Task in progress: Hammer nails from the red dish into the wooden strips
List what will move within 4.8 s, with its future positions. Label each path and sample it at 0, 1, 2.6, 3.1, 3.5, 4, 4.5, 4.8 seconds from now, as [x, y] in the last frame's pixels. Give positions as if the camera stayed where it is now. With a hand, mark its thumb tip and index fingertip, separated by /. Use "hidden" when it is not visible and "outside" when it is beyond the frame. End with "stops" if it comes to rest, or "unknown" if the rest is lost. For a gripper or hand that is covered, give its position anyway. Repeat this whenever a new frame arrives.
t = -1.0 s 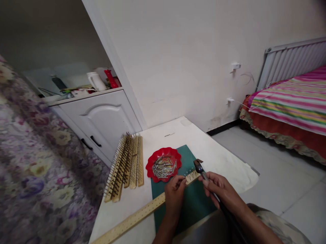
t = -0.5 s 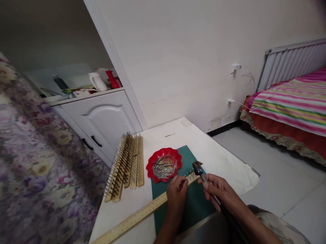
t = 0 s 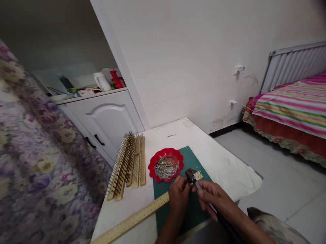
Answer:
claw hammer with black handle: [212, 208] [216, 203] [218, 193] [212, 193] [210, 198] [215, 198] [219, 201] [231, 201]
steel nail: hidden hidden hidden [170, 166] [191, 183] [194, 184] [199, 182] [191, 177]
left hand: [187, 184]/[190, 187] [180, 193]/[182, 192] [168, 172]/[170, 173] [171, 169]/[173, 171] [190, 185]/[190, 187] [193, 186]/[192, 186] [196, 184]/[197, 184] [190, 177]/[192, 178]
right hand: [196, 190]/[194, 193] [202, 186]/[201, 188] [206, 177]/[203, 180] [200, 177]/[197, 178] [194, 178]/[196, 173] [200, 180]/[202, 175] [202, 180]/[204, 174] [215, 173]/[212, 173]

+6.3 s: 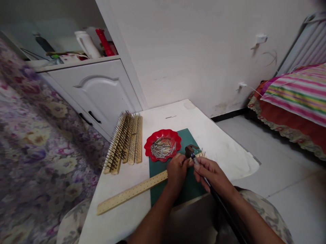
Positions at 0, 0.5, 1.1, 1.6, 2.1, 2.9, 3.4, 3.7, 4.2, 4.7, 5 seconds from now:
claw hammer with black handle: [211, 188] [215, 190] [214, 187] [209, 187] [201, 186] [214, 186] [218, 186] [218, 187] [214, 194] [214, 192] [220, 188]
steel nail: hidden hidden hidden [165, 149] [181, 165] [184, 163] [188, 161] [189, 160] [188, 162] [189, 162] hidden
left hand: [186, 161]/[188, 165] [184, 167]/[186, 165] [167, 153]/[166, 154] [165, 151]/[167, 153] [179, 168]/[181, 172] [183, 165]/[183, 163] [188, 163]/[190, 165] [188, 163]/[191, 165] [187, 164]/[189, 168] [187, 164]/[190, 166] [187, 164]/[190, 165]
right hand: [194, 165]/[193, 169] [198, 163]/[196, 167] [199, 163]/[195, 165] [192, 163]/[191, 164] [184, 162]/[187, 157] [198, 161]/[199, 158] [202, 160]/[203, 160] [203, 161]/[200, 162] [194, 171]/[196, 175] [197, 169]/[195, 171] [204, 163]/[200, 165]

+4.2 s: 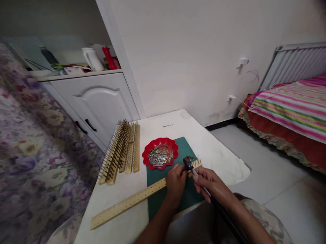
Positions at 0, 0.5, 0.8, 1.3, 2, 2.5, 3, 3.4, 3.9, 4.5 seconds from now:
claw hammer with black handle: [211, 197] [211, 195] [217, 191] [212, 190] [211, 191] [212, 191] [213, 191] [213, 191] [207, 194] [202, 195]
steel nail: hidden hidden hidden hidden [164, 154] [174, 164] [180, 167] stops
left hand: [185, 171]/[187, 175] [185, 171]/[188, 174] [186, 172]/[188, 172] [164, 161]/[165, 162] [165, 159]/[166, 161] [176, 166]/[178, 163] [181, 168]/[182, 169] [181, 167]/[183, 168] [182, 168]/[183, 169] [180, 170]/[183, 171]
right hand: [192, 176]/[194, 180] [195, 174]/[193, 177] [201, 168]/[198, 171] [197, 169]/[195, 172] [196, 170]/[195, 173] [197, 171]/[195, 173] [198, 171]/[196, 173] [198, 172]/[196, 174] [192, 172]/[190, 176] [186, 173]/[186, 178]

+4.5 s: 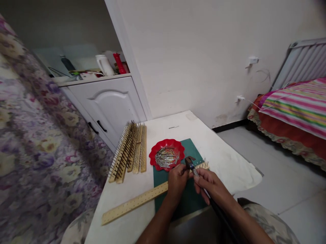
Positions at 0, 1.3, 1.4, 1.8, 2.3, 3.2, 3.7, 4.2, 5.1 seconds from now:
claw hammer with black handle: [210, 198] [213, 193] [213, 194] [213, 194] [214, 194] [212, 193] [213, 194] [216, 195] [219, 194]
steel nail: hidden hidden hidden hidden hidden [173, 158] [191, 177] [194, 175] [189, 171]
left hand: [186, 172]/[189, 173] [165, 161]/[166, 162] [165, 161]/[166, 162] [165, 161]/[166, 163] [167, 160]/[167, 162] [171, 162]/[175, 162] [188, 179]/[191, 180] [190, 174]/[191, 173] [190, 172]/[191, 175]
right hand: [193, 175]/[193, 180] [199, 174]/[197, 175] [198, 174]/[197, 176] [199, 174]/[197, 176] [199, 174]/[198, 176] [196, 172]/[197, 173] [196, 174]/[198, 171] [199, 173]/[200, 169] [204, 171]/[204, 171]

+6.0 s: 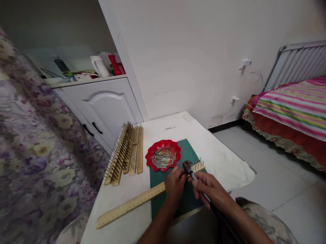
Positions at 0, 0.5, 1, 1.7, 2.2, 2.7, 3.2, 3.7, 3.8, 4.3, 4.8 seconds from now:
claw hammer with black handle: [208, 201] [210, 198] [208, 195] [206, 194] [202, 201] [193, 227] [198, 239] [198, 238] [198, 238] [194, 230] [187, 208]
steel nail: hidden hidden hidden [162, 153] [184, 182] [182, 204] [180, 171] stops
left hand: [185, 175]/[187, 178] [185, 177]/[187, 178] [162, 161]/[164, 160] [162, 159]/[164, 161] [180, 183]/[182, 186] [178, 200]/[179, 201] [179, 171]/[181, 172] [179, 170]/[181, 171] [179, 170]/[181, 171] [179, 171]/[182, 172] [178, 172]/[180, 176]
right hand: [191, 180]/[193, 185] [194, 180]/[193, 181] [194, 179]/[193, 180] [192, 178]/[192, 179] [187, 180]/[189, 177] [183, 201]/[188, 197] [193, 213]/[190, 214] [195, 216]/[188, 223] [195, 216]/[188, 223] [188, 202]/[184, 208] [177, 178]/[178, 186]

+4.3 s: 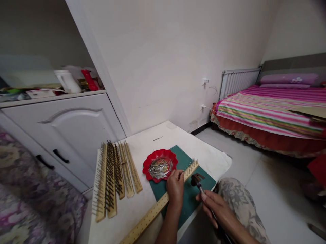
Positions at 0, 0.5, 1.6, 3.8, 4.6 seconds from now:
claw hammer with black handle: [211, 212] [201, 197] [213, 218] hidden [216, 220]
long wooden strip with holes: [161, 203] [161, 203] [158, 210] [160, 214] [160, 214]
left hand: [182, 173]/[185, 174] [181, 175]/[184, 178] [174, 196]/[177, 188] [164, 195]/[167, 198] [192, 230]/[196, 234]
right hand: [201, 192]/[198, 201] [186, 176]/[187, 184] [204, 202]/[201, 211] unknown

